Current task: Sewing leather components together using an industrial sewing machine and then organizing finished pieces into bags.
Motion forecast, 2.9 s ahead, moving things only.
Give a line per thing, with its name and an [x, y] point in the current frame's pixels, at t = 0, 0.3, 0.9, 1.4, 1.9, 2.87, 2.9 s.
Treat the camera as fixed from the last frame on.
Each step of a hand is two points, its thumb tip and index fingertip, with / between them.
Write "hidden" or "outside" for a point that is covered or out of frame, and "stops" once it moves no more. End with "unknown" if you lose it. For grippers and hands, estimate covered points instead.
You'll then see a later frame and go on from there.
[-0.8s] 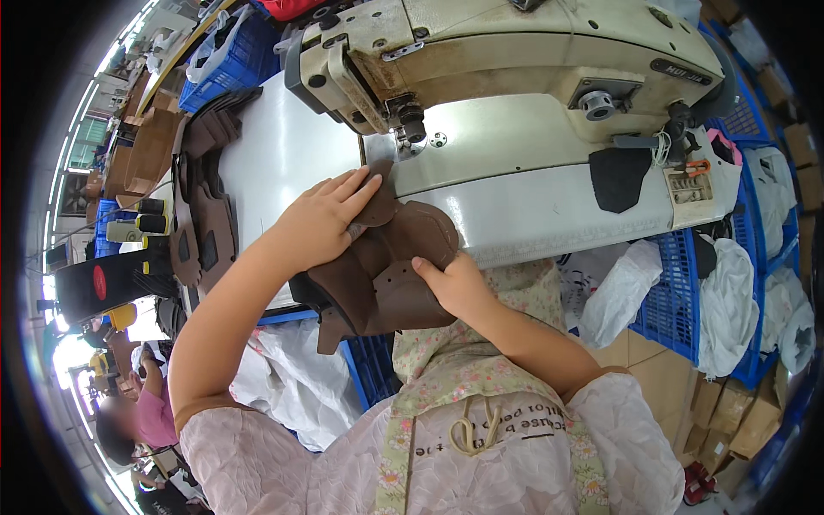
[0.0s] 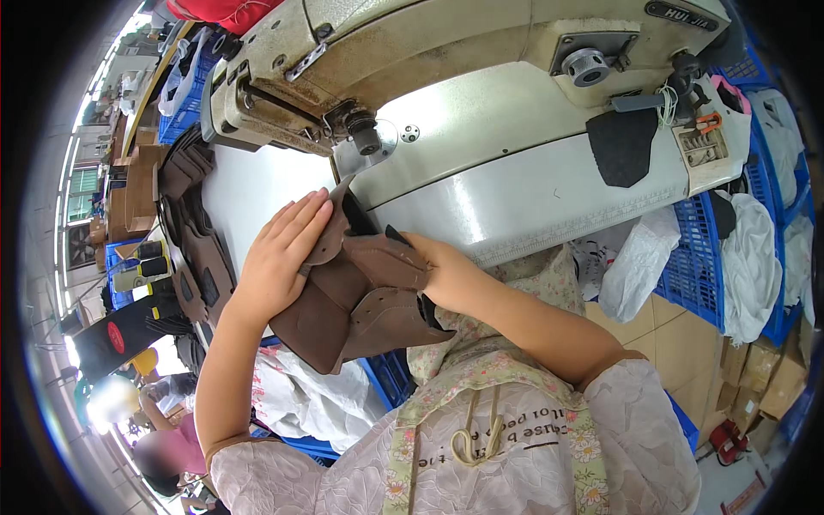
brown leather shoe upper with black lining: [352, 290] [370, 277] [377, 269] stops
left hand: [294, 257]/[326, 201] [318, 242]/[345, 194] [350, 240]/[368, 195] [362, 230]/[367, 192] [368, 220]/[349, 161] [363, 223]/[337, 168] [363, 223]/[338, 169]
right hand: [387, 262]/[378, 242] [397, 256]/[382, 237] [429, 224]/[428, 208] [431, 228]/[424, 202] [442, 219]/[432, 196] [437, 224]/[429, 194] [436, 223]/[427, 191]

